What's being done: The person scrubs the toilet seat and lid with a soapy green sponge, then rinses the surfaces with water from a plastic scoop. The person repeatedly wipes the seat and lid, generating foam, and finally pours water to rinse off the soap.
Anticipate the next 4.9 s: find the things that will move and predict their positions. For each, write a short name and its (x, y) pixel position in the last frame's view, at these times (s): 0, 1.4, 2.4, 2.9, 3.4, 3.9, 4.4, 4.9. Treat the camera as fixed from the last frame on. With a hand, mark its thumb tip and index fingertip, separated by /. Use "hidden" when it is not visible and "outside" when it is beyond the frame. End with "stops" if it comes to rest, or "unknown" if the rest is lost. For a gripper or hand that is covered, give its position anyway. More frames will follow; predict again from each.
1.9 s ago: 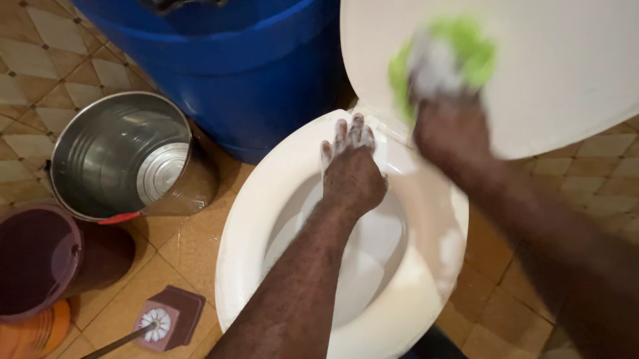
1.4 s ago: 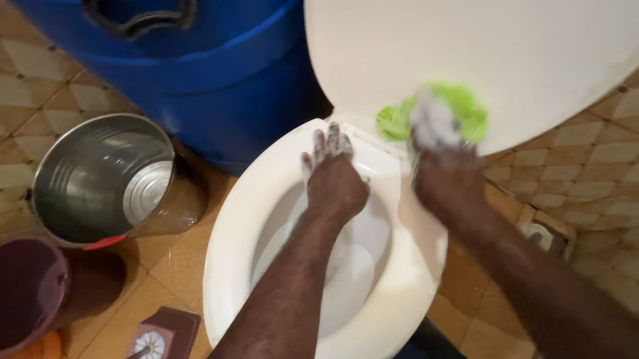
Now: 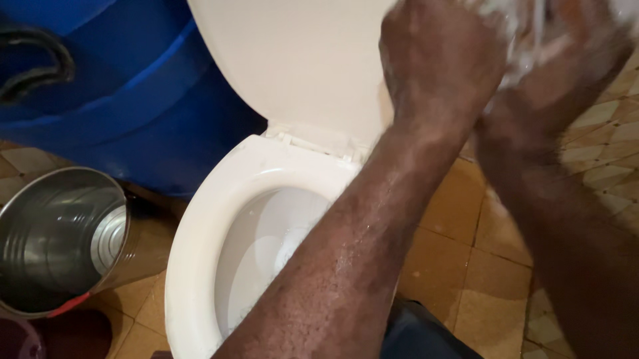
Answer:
green mesh sponge: hidden outside outside (428, 42) (389, 101) (336, 70) (332, 126) (310, 126)
left hand: (473, 18)/(462, 21) outside outside (403, 67)/(409, 48) (365, 110)/(347, 92) (343, 87)/(323, 68) (335, 141)/(325, 132) (308, 155)/(300, 143)
right hand: (548, 31)/(542, 17) outside outside (472, 22)/(465, 12) (431, 109)/(421, 91) (372, 109)/(366, 81) (355, 151)/(351, 123) (335, 165)/(320, 142)

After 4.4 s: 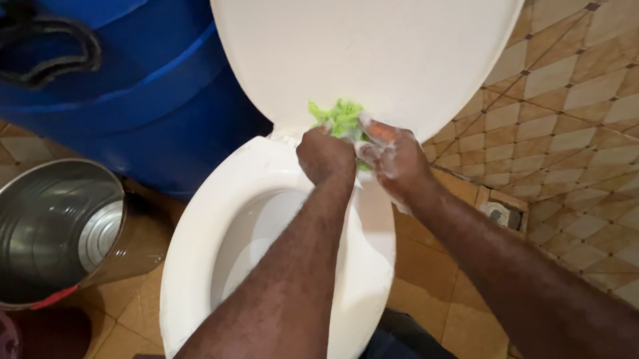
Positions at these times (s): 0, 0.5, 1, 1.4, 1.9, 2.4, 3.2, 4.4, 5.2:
green mesh sponge: (340, 122) (319, 121) (312, 78) (253, 44) outside (291, 29) (381, 3) (355, 121) (342, 148)
left hand: (342, 137)/(333, 129) (314, 148)/(308, 137) (316, 98)/(308, 80) (244, 58)/(253, 46) (272, 9)/outside outside (368, 58)/outside (329, 140)/(323, 127) (316, 181)/(321, 169)
right hand: (361, 145)/(359, 120) (339, 159)/(327, 138) (327, 113)/(315, 112) (345, 112)/(338, 95) (359, 98)/(346, 99) (371, 94)/(360, 87) (386, 100)/(372, 89) (349, 162)/(334, 128) (343, 181)/(336, 168)

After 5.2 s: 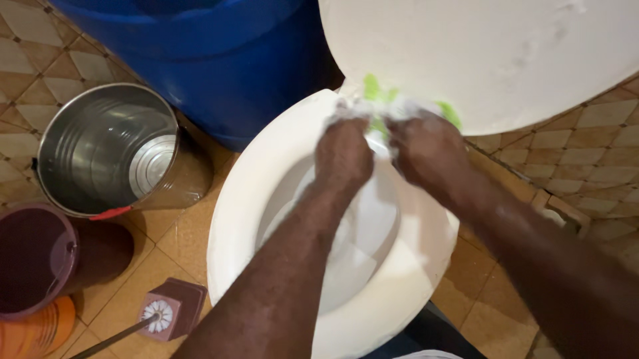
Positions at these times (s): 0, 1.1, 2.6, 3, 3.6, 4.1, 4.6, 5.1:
green mesh sponge: (399, 108) (412, 119) (404, 130) (358, 126) (337, 154) (315, 169) (320, 205) (322, 212)
left hand: (364, 141)/(371, 128) (393, 155)/(399, 135) (360, 156)/(349, 133) (308, 114)/(336, 115) (319, 129)/(332, 123) (301, 152)/(325, 143) (299, 177)/(317, 174) (310, 181)/(327, 179)
right hand: (393, 145)/(387, 131) (427, 123)/(423, 111) (419, 129)/(416, 109) (365, 120)/(356, 100) (331, 152)/(327, 131) (344, 200)/(334, 182) (331, 215)/(318, 192) (342, 199)/(333, 186)

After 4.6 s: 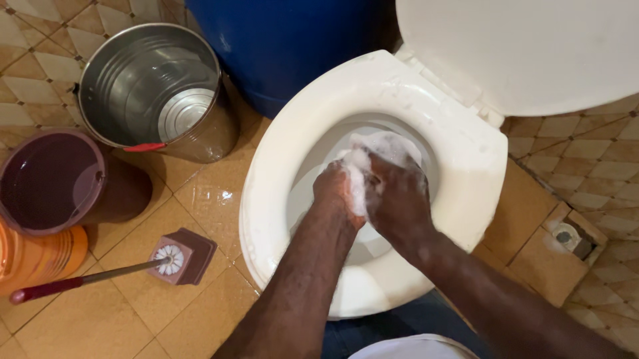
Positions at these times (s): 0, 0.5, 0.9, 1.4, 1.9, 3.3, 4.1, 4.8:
green mesh sponge: (357, 175) (358, 181) (368, 183) (382, 186) hidden (351, 155) (368, 195) (364, 195)
left hand: (339, 145)/(357, 145) (353, 149)/(369, 150) (323, 140)/(335, 140) (341, 135)/(356, 139) (342, 145)/(355, 152) (320, 126)/(329, 148) (341, 161)/(352, 168) (349, 153)/(355, 155)
right hand: (370, 184)/(362, 159) (382, 172)/(374, 158) (349, 228)/(335, 182) (328, 222)/(334, 156) (326, 204)/(331, 166) (344, 190)/(344, 154) (355, 160)/(342, 148) (353, 165)/(345, 160)

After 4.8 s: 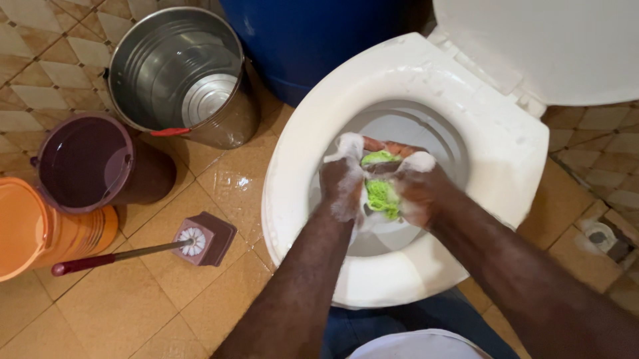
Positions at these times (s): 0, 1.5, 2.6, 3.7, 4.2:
green mesh sponge: (381, 185) (469, 80) (512, 79) (531, 69) (477, 74)
left hand: (366, 142)/(373, 144) (450, 64)/(460, 67) (489, 82)/(496, 83) (493, 47)/(517, 61) (354, 58)/(459, 46)
right hand: (371, 155)/(362, 149) (452, 131)/(459, 98) (507, 90)/(530, 65) outside/(602, 76) outside/(561, 67)

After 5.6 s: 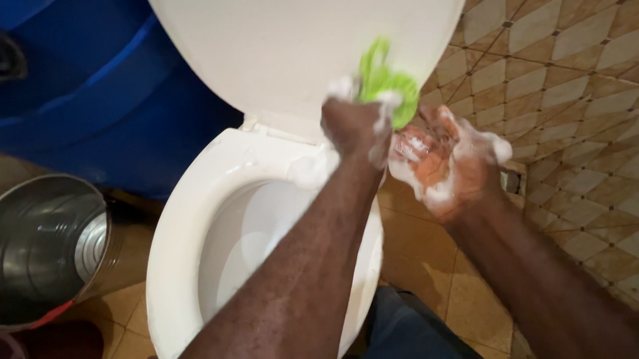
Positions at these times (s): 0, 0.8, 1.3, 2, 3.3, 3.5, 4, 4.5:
green mesh sponge: (385, 88) (410, 35) (424, 25) (367, 42) (328, 122) (304, 120) (283, 124) (260, 138)
left hand: (382, 99)/(361, 98) (405, 66)/(389, 75) (410, 39)/(396, 49) (361, 84)/(357, 81) (278, 158)/(265, 134) (285, 156)/(273, 131) (270, 157)/(269, 152) (249, 174)/(247, 172)
right hand: (461, 131)/(442, 128) (417, 116)/(415, 92) (445, 81)/(437, 64) (379, 102)/(368, 83) (307, 165)/(316, 145) (310, 170)/(302, 146) (281, 172)/(269, 140) (257, 165)/(259, 145)

